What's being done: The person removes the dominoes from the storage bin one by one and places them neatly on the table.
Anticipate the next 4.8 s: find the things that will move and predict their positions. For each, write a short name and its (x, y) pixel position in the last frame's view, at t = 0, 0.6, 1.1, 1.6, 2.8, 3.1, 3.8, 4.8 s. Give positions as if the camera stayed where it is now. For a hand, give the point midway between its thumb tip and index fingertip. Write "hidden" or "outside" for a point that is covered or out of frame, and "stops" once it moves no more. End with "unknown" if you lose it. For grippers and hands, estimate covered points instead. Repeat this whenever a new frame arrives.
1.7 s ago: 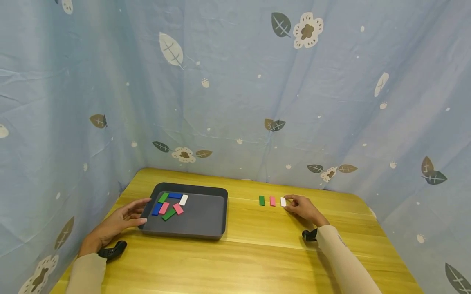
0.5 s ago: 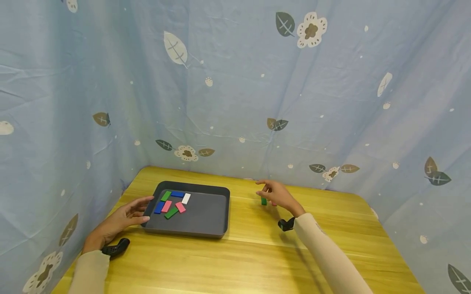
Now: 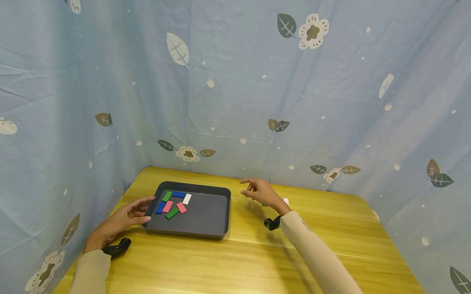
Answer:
white domino: (187, 199) (187, 199) (187, 199) (187, 199) (187, 199) (186, 199) (190, 195) (225, 187)
right hand: (237, 188) (217, 191) (203, 195) (193, 200) (185, 200) (184, 201) (188, 196) (224, 189)

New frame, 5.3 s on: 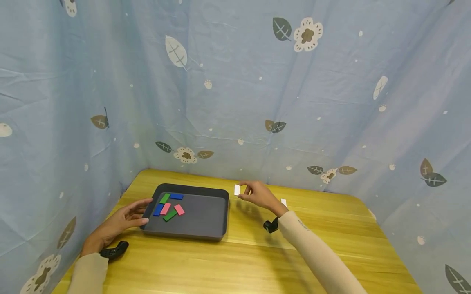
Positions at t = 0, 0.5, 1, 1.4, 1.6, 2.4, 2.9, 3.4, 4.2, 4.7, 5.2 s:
white domino: (237, 189) (252, 191) (267, 193) (278, 197) (282, 199) (294, 204) stops
right hand: (235, 191) (250, 193) (266, 195) (276, 199) (281, 201) (294, 205) (293, 205) (292, 202) (270, 195) (253, 192) (236, 191)

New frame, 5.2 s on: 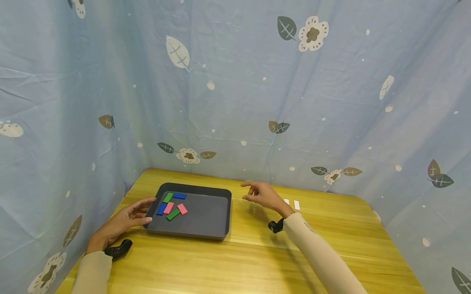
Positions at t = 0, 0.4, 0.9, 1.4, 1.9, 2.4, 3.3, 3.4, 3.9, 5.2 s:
pink domino: (183, 209) (183, 209) (183, 209) (183, 209) (183, 209) (183, 209) (181, 208) (181, 208) (183, 208) (219, 195)
right hand: (239, 192) (223, 195) (205, 200) (192, 203) (186, 203) (183, 207) (180, 207) (179, 208) (181, 209) (217, 196)

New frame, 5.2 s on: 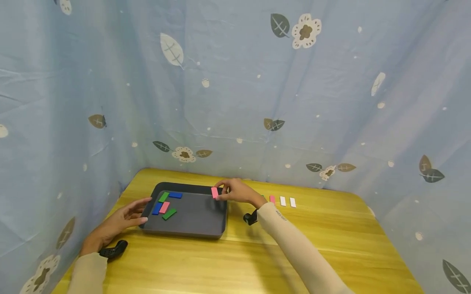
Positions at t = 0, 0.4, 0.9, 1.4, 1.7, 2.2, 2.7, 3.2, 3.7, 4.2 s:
pink domino: (215, 193) (224, 190) (247, 192) (268, 196) (277, 196) (291, 199) (301, 202) (304, 204) (303, 204) hidden
right hand: (213, 194) (222, 191) (245, 194) (265, 196) (275, 197) (290, 200) (300, 203) (302, 204) (302, 204) (292, 195)

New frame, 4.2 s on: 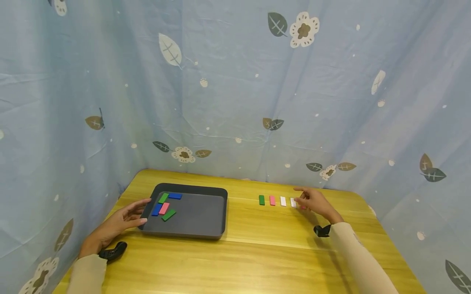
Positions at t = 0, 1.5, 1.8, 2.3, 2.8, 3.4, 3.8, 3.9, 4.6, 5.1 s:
green domino: (169, 215) (169, 215) (169, 215) (169, 215) (169, 215) (169, 214) (173, 211) (176, 210) (176, 213) (179, 208)
right hand: (292, 194) (212, 189) (198, 194) (179, 203) (168, 211) (166, 213) (174, 213) (177, 213) (172, 212) (175, 209)

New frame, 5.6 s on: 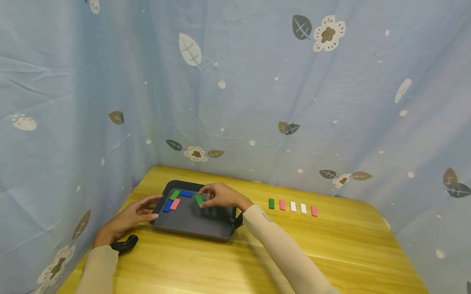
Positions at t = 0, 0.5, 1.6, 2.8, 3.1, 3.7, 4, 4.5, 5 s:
green domino: (200, 200) (218, 199) (259, 207) (274, 218) stops
right hand: (197, 202) (215, 200) (256, 208) (271, 219) (271, 220) (271, 216) (268, 209) (251, 199) (228, 194)

